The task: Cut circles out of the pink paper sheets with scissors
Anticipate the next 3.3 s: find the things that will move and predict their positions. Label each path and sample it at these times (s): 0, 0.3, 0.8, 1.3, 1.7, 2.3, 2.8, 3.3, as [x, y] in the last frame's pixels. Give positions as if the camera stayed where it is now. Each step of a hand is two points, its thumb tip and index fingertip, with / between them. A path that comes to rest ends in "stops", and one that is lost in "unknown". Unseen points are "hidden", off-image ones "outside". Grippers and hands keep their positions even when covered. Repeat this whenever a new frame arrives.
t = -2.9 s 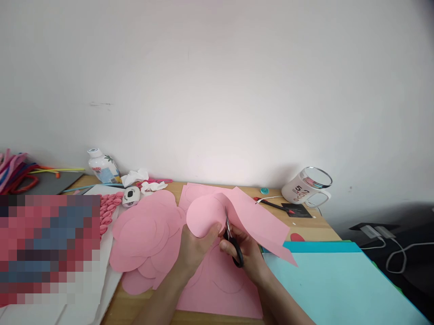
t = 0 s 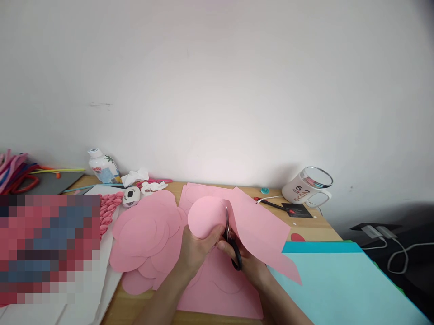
black-handled scissors: [232, 245] [232, 244] [233, 244] [232, 244] [229, 245] [253, 251] [277, 257] [276, 238]
pink paper sheet with partly cut circle: [244, 226] [244, 226] [244, 226] [244, 226] [242, 219] [238, 224] [224, 220] [213, 226]
left hand: [221, 227]/[218, 239] [221, 228]/[217, 239] [221, 228]/[212, 244] [220, 227]/[215, 242] [219, 223]/[212, 246] [208, 216]/[209, 224] [196, 211]/[199, 213] [197, 216]/[194, 242]
right hand: [217, 245]/[221, 239] [219, 244]/[221, 241] [218, 244]/[225, 246] [218, 243]/[222, 253] [217, 242]/[215, 246] unknown

